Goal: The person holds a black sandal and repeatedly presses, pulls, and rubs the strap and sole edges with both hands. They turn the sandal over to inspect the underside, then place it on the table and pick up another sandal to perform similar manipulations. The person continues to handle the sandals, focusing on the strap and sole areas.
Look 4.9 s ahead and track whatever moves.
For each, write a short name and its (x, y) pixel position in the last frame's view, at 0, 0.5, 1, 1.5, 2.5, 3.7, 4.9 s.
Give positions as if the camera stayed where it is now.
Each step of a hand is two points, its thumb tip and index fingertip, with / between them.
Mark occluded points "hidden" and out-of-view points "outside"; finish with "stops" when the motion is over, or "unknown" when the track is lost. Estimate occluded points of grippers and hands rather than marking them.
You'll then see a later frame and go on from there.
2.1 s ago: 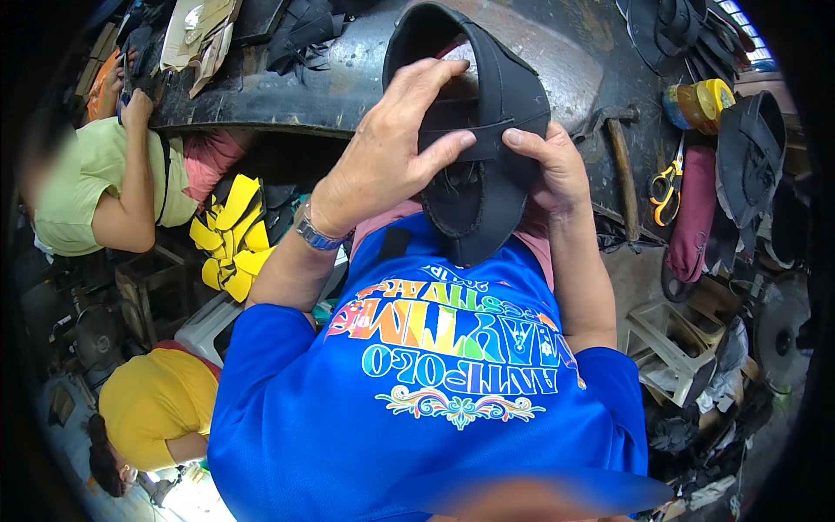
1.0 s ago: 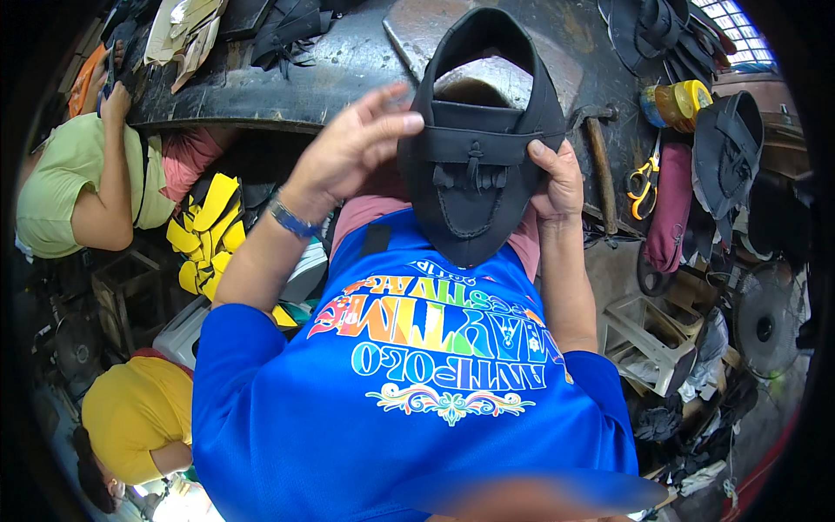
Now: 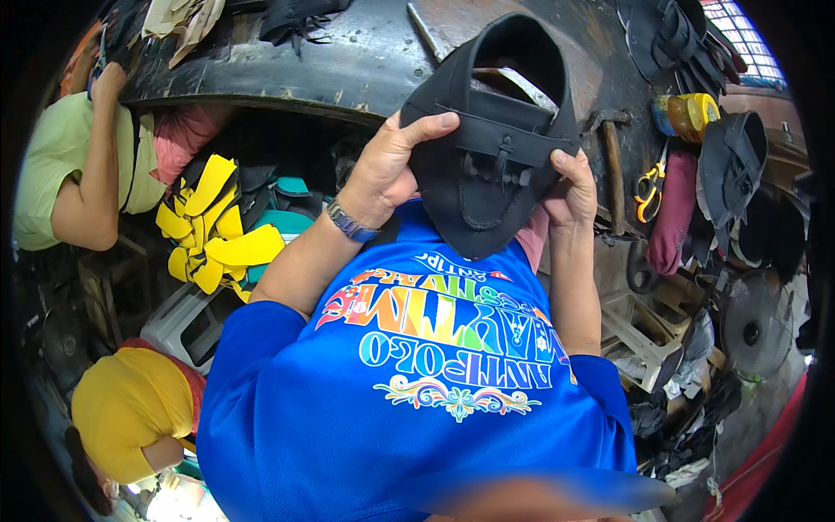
black tasseled loafer upper: (496, 141) (500, 142) (506, 155) (503, 150) (512, 149) (522, 118) (497, 42)
wooden-handled hammer: (612, 162) (612, 162) (612, 162) (612, 162) (612, 162) hidden (609, 143)
left hand: (449, 117)/(456, 101) (442, 114)/(463, 106) (479, 131)/(494, 115) (453, 120)/(478, 115) (525, 121)/(518, 104) (551, 83)/(541, 86) (411, 24)/(422, 15)
right hand: (553, 156)/(543, 122) (556, 155)/(543, 120) (548, 137)/(550, 102) (580, 124)/(627, 96) (549, 146)/(549, 118) (574, 128)/(571, 94) (592, 161)/(615, 130)

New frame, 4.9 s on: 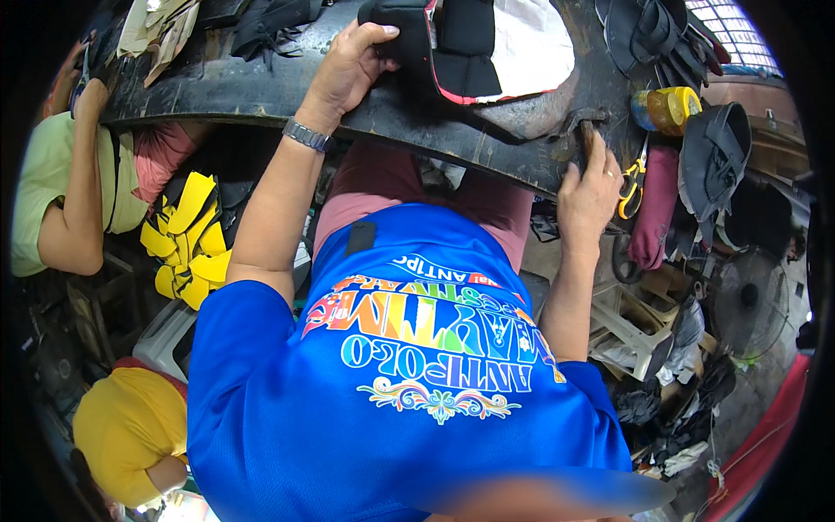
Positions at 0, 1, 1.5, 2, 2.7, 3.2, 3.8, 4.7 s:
black tasseled loafer upper: (470, 46) (468, 55) (471, 46) (466, 51) (468, 65) (469, 84) (464, 90) (474, 92)
wooden-handled hammer: (587, 141) (550, 53) (538, 83) (524, 31) (576, 70) (522, 62) (513, 98) (574, 70)
left hand: (382, 32)/(393, 21) (387, 34)/(396, 34) (391, 32)/(403, 30) (384, 29)/(393, 27) (373, 19)/(386, 24) (407, 6)/(409, 18) (411, 14)/(422, 18) (416, 14)/(428, 19)
right hand: (571, 160)/(593, 129) (521, 94)/(529, 51) (540, 105)/(553, 64) (527, 70)/(533, 22) (562, 112)/(586, 64) (523, 93)/(526, 44) (525, 114)/(539, 67) (551, 108)/(571, 62)

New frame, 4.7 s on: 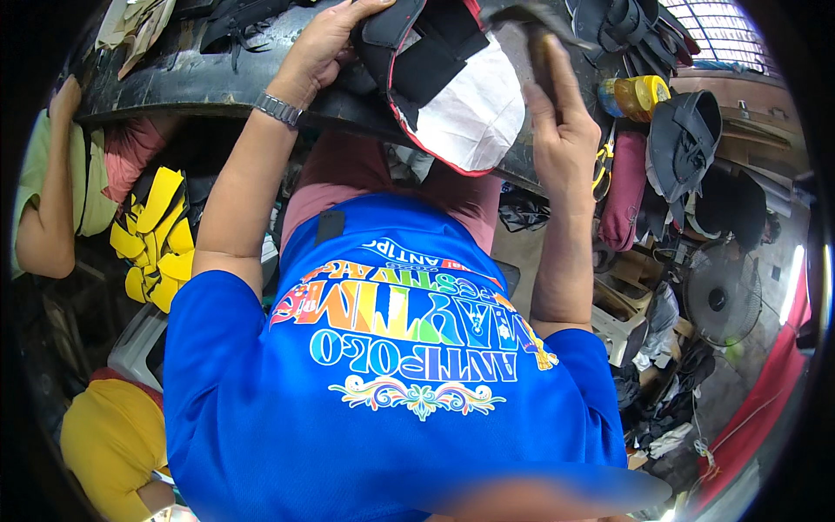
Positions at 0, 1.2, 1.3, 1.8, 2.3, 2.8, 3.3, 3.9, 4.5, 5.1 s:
black tasseled loafer upper: (441, 78) (449, 44) (490, 44) (497, 104) (475, 116) (478, 127) (470, 127) (430, 94) (431, 93) (436, 82)
black tasseled loafer upper: (682, 144) (682, 144) (682, 144) (682, 144) (682, 144) (682, 144) (682, 144) (682, 144) (674, 138) (604, 92)
wooden-handled hammer: (541, 55) (571, 126) (592, 157) stops
left hand: (387, 3)/(398, 9) outside outside (441, 96)/(457, 71) (408, 77)/(430, 74) (426, 83)/(450, 87) (424, 97)/(442, 91) (354, 65)/(390, 61) (361, 80)/(389, 72) (378, 68)/(402, 57)
right hand: (517, 92)/(538, 46) (551, 145)/(567, 113) (522, 163)/(524, 99) (569, 135)/(553, 100) (537, 137)/(530, 106) (537, 136)/(527, 109) (527, 133)/(519, 110) (645, 162)/(660, 149) (679, 162)/(706, 184) (618, 116)/(651, 113)

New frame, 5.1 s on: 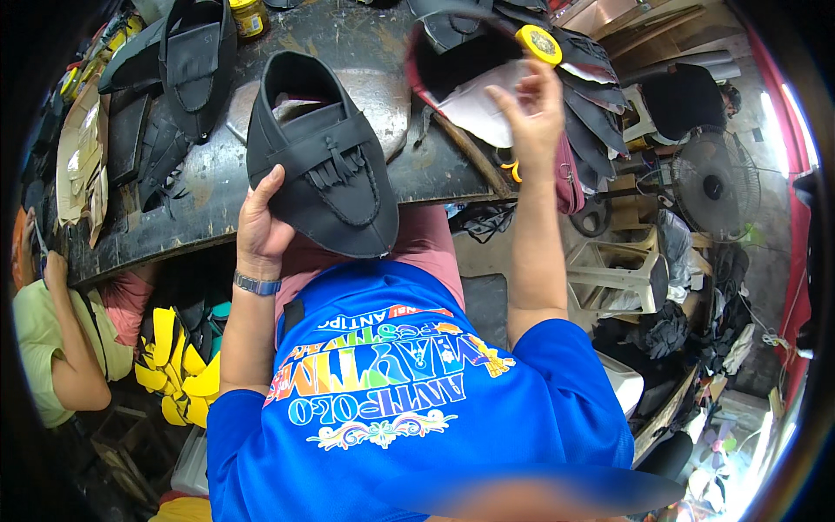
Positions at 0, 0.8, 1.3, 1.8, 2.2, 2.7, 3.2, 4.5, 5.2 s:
black tasseled loafer upper: (321, 157) (292, 157) (281, 150) (287, 152) (285, 153) (300, 153) (287, 152) (250, 162) (236, 167)
black tasseled loafer upper: (470, 76) (399, 30) (394, 102) (398, 112) (415, 120) (409, 120) (391, 121) (332, 135) (323, 136)
left hand: (268, 171)/(286, 150) (256, 177)/(276, 147) (292, 176)/(305, 150) (302, 182)/(314, 157) (292, 177)/(307, 153) (313, 179)/(328, 163) (290, 192)/(305, 163) (251, 204)/(296, 177) (237, 223)/(285, 166)
right hand: (490, 90)/(523, 66) (429, 79)/(422, 57) (399, 158)/(383, 137) (405, 184)/(387, 157) (439, 177)/(425, 151) (424, 188)/(408, 170) (384, 230)/(374, 174) (343, 254)/(301, 206) (343, 273)/(302, 229)

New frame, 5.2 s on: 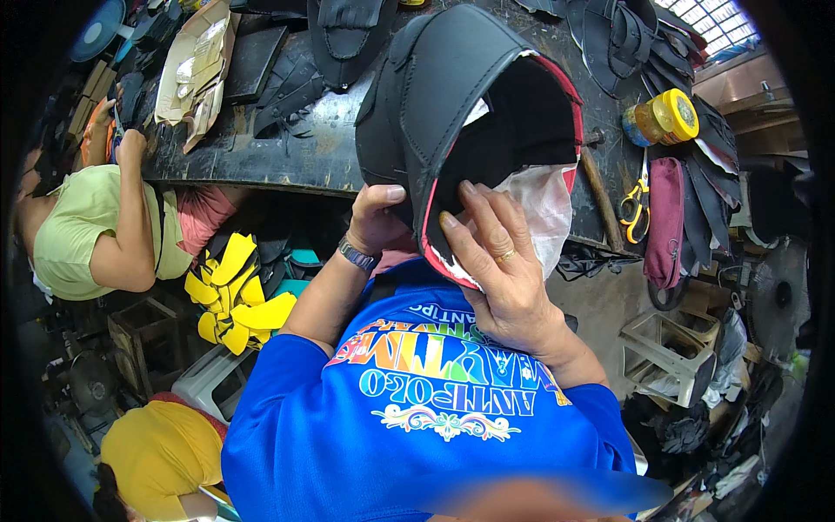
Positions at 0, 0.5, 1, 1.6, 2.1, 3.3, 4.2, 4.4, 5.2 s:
black tasseled loafer upper: (378, 130) (373, 135) (374, 136) (380, 133) (422, 144) (461, 132) (468, 138) (464, 138) (345, 85)
black tasseled loafer upper: (485, 137) (480, 135) (485, 140) (494, 136) (530, 132) (581, 143) (572, 145) (570, 146) (477, 109)
left hand: (366, 187)/(426, 147) (392, 195)/(424, 165) (394, 191)/(424, 160) (388, 197)/(424, 152) (426, 194)/(436, 155) (469, 155)/(481, 140) (478, 166)/(488, 150) (474, 166)/(486, 154) (372, 165)/(406, 139)
right hand: (457, 274)/(442, 221) (458, 272)/(445, 222) (470, 272)/(450, 220) (464, 278)/(452, 221) (493, 261)/(495, 211) (581, 238)/(567, 205) (566, 245)/(552, 216) (561, 242)/(542, 217) (442, 252)/(428, 199)

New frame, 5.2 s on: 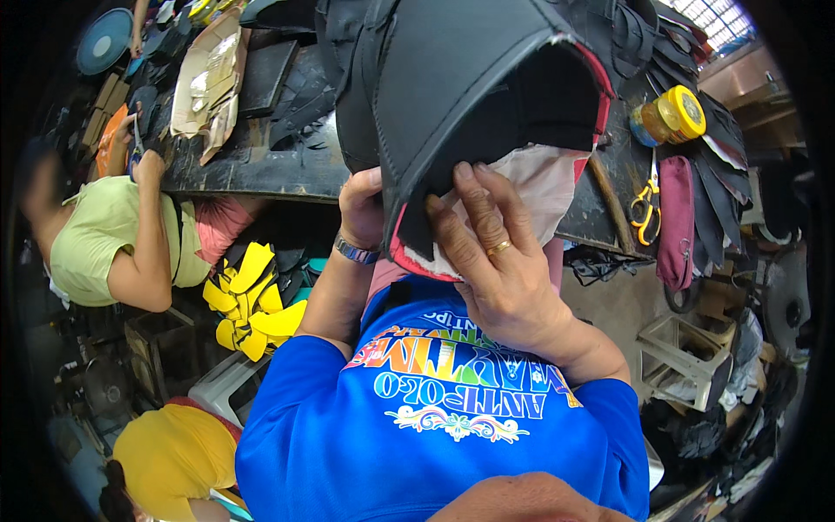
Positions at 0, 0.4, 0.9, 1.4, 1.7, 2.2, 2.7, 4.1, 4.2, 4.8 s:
black tasseled loafer upper: (355, 98) (344, 113) (358, 118) (426, 145) (456, 160) (432, 186) (442, 167) hidden hidden hidden
black tasseled loafer upper: (483, 117) (459, 120) (476, 116) (568, 123) (558, 118) (501, 147) (514, 187) (715, 164) (718, 163) (724, 155)
left hand: (384, 174)/(417, 148) (367, 184)/(404, 163) (368, 172)/(406, 152) (358, 127)/(398, 112) (377, 138)/(421, 128) (390, 111)/(444, 107) (448, 117)/(506, 122) (452, 161)/(460, 149) (451, 158)/(459, 146) (460, 171)/(464, 163)
right hand: (453, 258)/(437, 206) (441, 263)/(420, 212) (463, 250)/(438, 195) (609, 159)/(643, 134) (545, 71)/(573, 52) (530, 50)/(533, 56) (552, 200)/(552, 143) (720, 153)/(741, 120) (726, 141)/(752, 110) (526, 42)/(528, 28)

